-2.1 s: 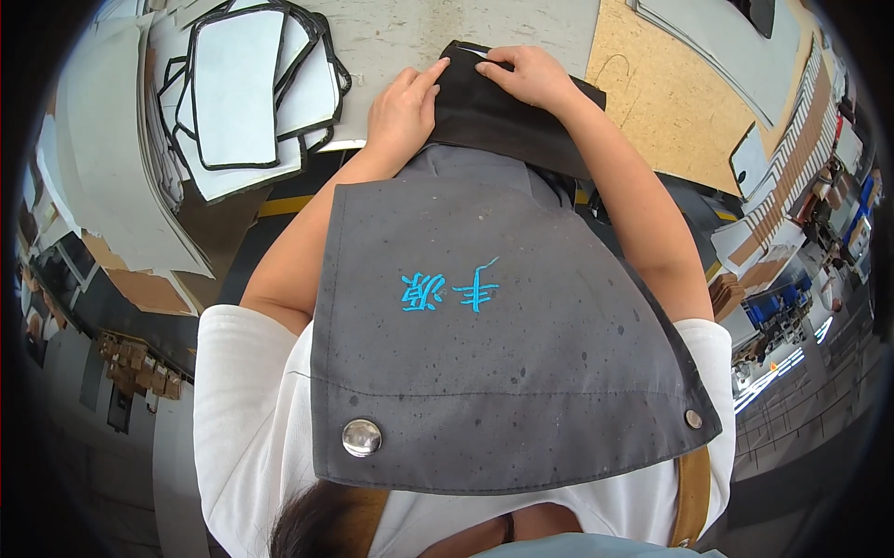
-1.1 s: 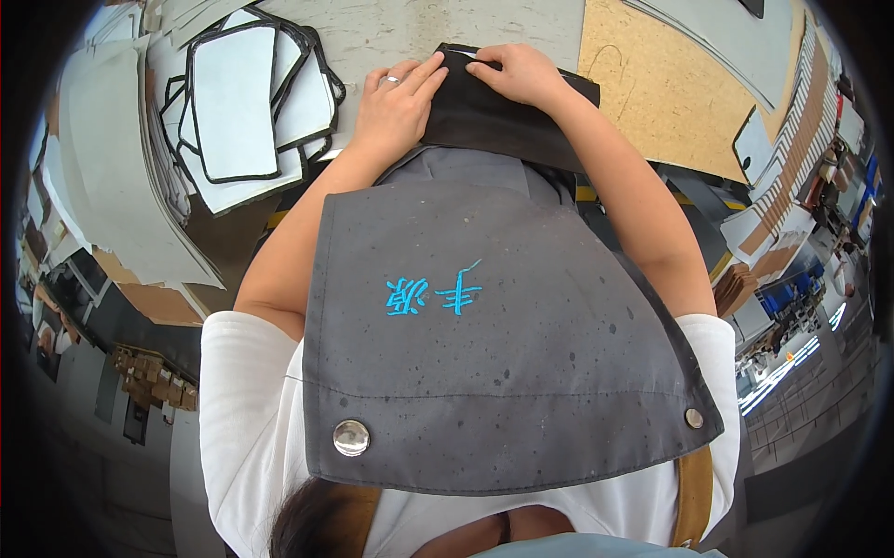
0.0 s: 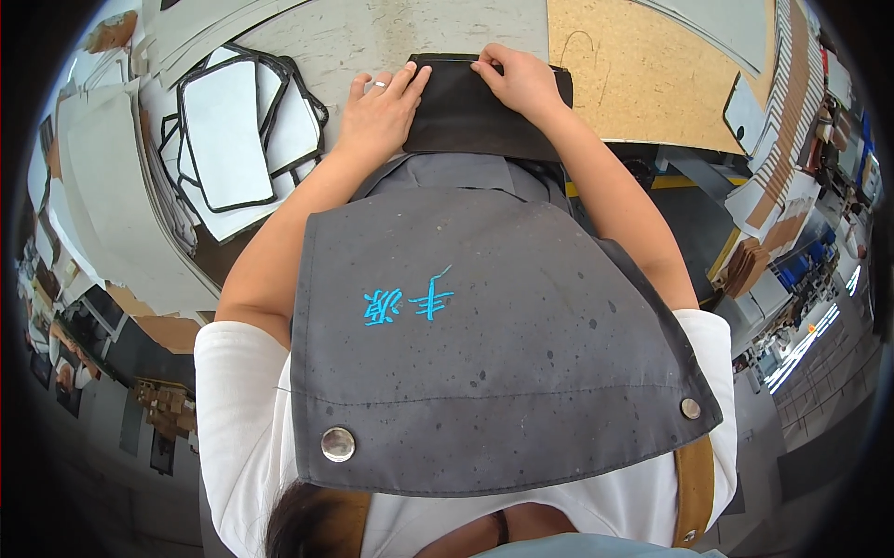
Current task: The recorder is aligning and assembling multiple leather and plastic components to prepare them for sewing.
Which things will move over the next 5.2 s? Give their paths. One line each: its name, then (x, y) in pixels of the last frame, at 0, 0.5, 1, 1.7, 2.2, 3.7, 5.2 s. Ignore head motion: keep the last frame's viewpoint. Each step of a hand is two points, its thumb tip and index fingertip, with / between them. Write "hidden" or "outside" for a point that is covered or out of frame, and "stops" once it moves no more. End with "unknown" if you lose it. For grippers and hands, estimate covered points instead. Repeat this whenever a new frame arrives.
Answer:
black leather panel with white backing: (486, 107) (483, 112) (480, 114) (483, 109) (479, 106) (487, 103) (519, 51)
left hand: (412, 100)/(425, 69) (449, 108)/(467, 79) (460, 107)/(491, 78) (498, 115)/(520, 88) (509, 110)/(532, 81) (486, 118)/(512, 95) (429, 30)/outside
right hand: (475, 66)/(486, 66) (518, 85)/(536, 77) (534, 84)/(538, 81) (535, 87)/(548, 85) (547, 85)/(547, 91) (551, 96)/(550, 79) (642, 55)/(635, 19)

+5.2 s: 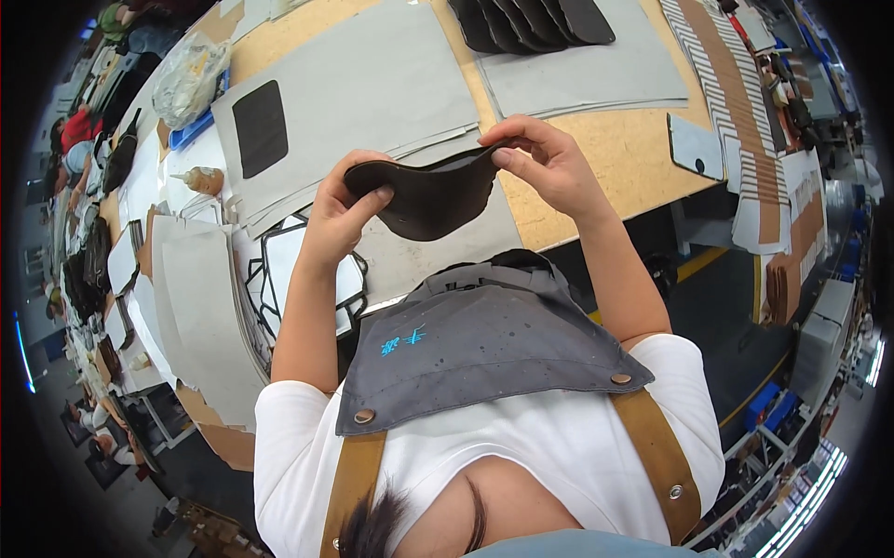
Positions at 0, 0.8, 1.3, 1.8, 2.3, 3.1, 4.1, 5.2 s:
black leather panel with white backing: (430, 193) (422, 180) (423, 183) (444, 194) (448, 201) (442, 195) (478, 224) (454, 222)
left hand: (388, 196)/(392, 168) (377, 186)/(386, 165) (379, 190)/(392, 168) (399, 185)/(401, 158) (408, 181)/(413, 168) (413, 182)/(414, 174) (452, 204)/(455, 186) (466, 179)/(457, 173)
right hand: (495, 160)/(483, 143) (482, 177)/(485, 159) (479, 180)/(478, 166) (489, 165)/(483, 156) (493, 164)/(487, 157) (488, 171)/(486, 162) (486, 212)/(488, 181) (489, 188)/(502, 174)

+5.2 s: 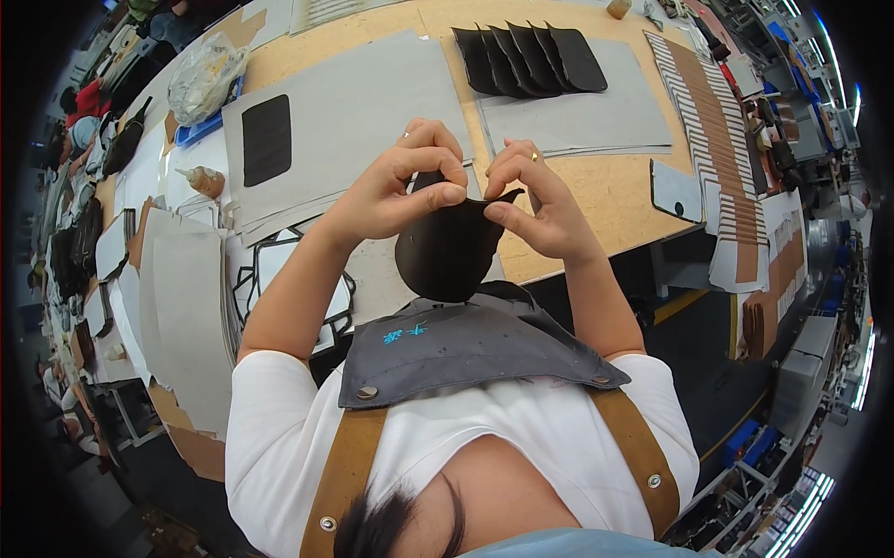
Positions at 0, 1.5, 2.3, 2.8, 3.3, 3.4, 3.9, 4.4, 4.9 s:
black leather panel with white backing: (448, 244) (431, 219) (447, 228) (454, 224) (427, 230) (409, 214) (421, 203) (459, 215) (444, 235)
left hand: (464, 206)/(455, 200) (438, 200)/(433, 190) (453, 214)/(444, 206) (451, 209)/(444, 201) (423, 175)/(422, 173) (424, 177)/(424, 173) (402, 167)/(404, 163) (444, 194)/(440, 187) (450, 217)/(447, 208)
right hand: (482, 216)/(494, 205) (477, 202)/(482, 197) (464, 214)/(470, 212) (475, 213)/(481, 205) (488, 200)/(492, 194) (472, 203)/(474, 195) (473, 196)/(478, 186) (471, 194)/(473, 185) (470, 220)/(473, 214)

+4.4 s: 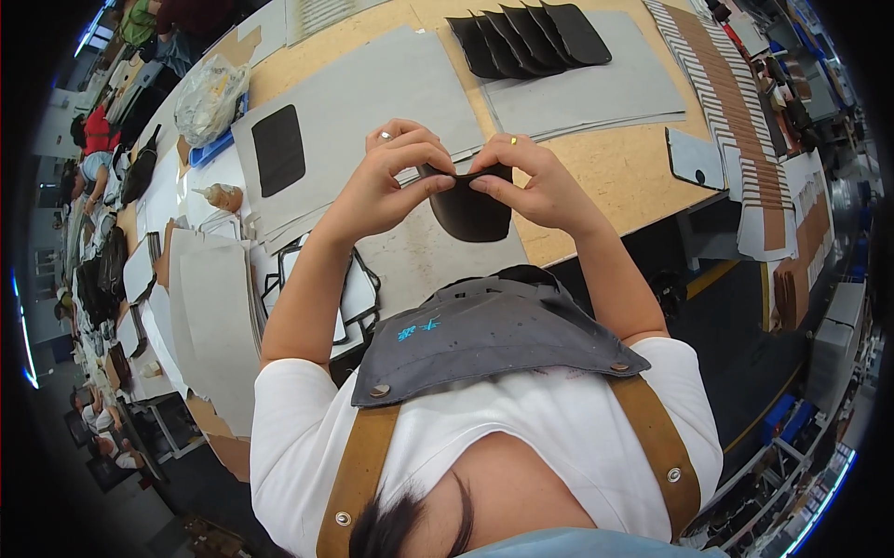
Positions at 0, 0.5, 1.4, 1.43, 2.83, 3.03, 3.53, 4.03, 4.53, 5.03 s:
black leather panel with white backing: (469, 206) (457, 227) (462, 104) (460, 104) (430, 176) (436, 182) (436, 178) (444, 188) stops
left hand: (451, 187)/(447, 180) (461, 209)/(457, 201) (392, 148)/(356, 119) (389, 147)/(359, 120) (368, 167)/(380, 147) (379, 175)/(389, 152) (386, 164)/(389, 145) (399, 174)/(401, 164) stops
right hand: (479, 184)/(480, 175) (482, 210)/(484, 204) (572, 128)/(563, 125) (572, 129)/(561, 127) (470, 156)/(469, 142) (474, 158)/(478, 154) (475, 152)/(475, 149) (479, 162)/(477, 156) stops

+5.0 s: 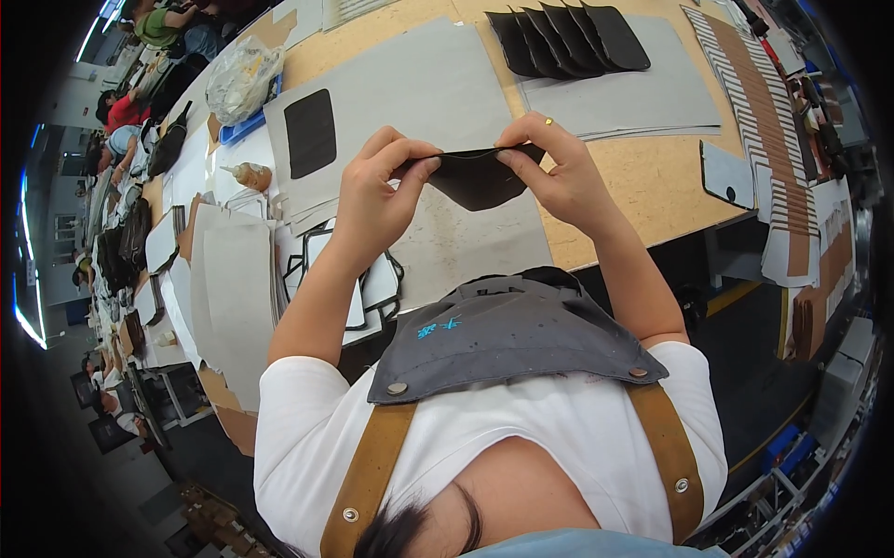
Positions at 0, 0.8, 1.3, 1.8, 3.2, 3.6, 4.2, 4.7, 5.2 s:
black leather panel with white backing: (475, 177) (486, 183) (475, 218) (475, 221) (470, 237) (449, 207) (450, 201) (480, 158) (474, 216)
left hand: (429, 162)/(436, 154) (445, 178)/(455, 167) (444, 190)/(455, 184) (453, 185)/(460, 184) (466, 195)/(462, 188) (456, 198)/(453, 191) (450, 162)/(443, 149) (422, 162)/(427, 158) (453, 212)/(454, 202)
right hand: (506, 158)/(505, 151) (512, 165)/(509, 161) (508, 189)/(507, 179) (492, 207)/(497, 191) (492, 212)/(494, 199) (481, 210)/(487, 198) (498, 194)/(500, 178) (569, 171)/(562, 164) (492, 196)/(488, 178)

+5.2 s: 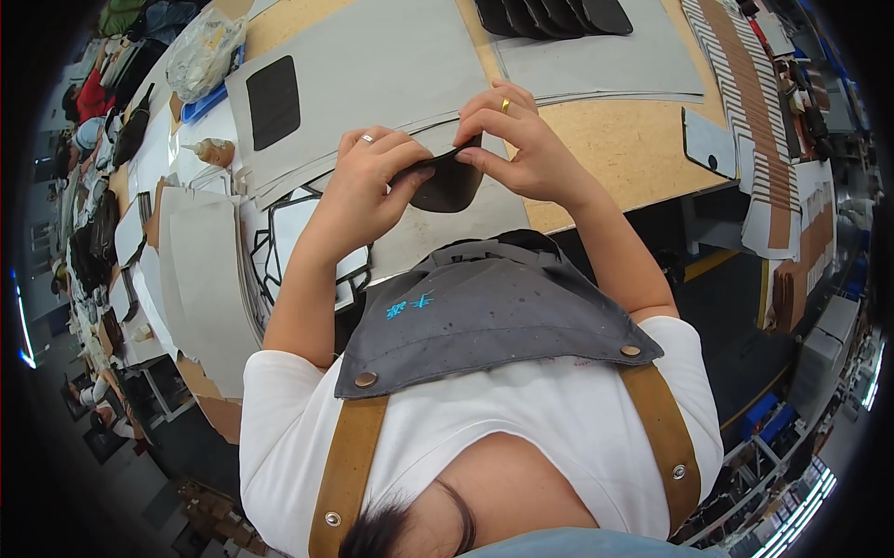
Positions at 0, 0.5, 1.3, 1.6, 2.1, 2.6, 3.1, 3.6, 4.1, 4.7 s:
black leather panel with white backing: (447, 180) (460, 208) (459, 202) (450, 210) (442, 194) (437, 200) (443, 168) (443, 180) (492, 147) (507, 140)
left hand: (424, 176)/(424, 165) (433, 195)/(426, 186) (439, 189)/(429, 184) (435, 189)/(428, 178) (440, 190)/(433, 180) (444, 169)/(435, 163) (457, 147)/(452, 138) (472, 159)/(471, 149) (472, 137)/(482, 116) (465, 201)/(464, 193)
right hand: (466, 158)/(462, 138) (467, 189)/(474, 177) (478, 181)/(480, 176) (486, 188)/(482, 181) (469, 187)/(478, 180) (485, 179)/(486, 164) (481, 160)/(480, 146) (488, 168)/(491, 162) (541, 160)/(543, 153) (554, 189)/(555, 185)

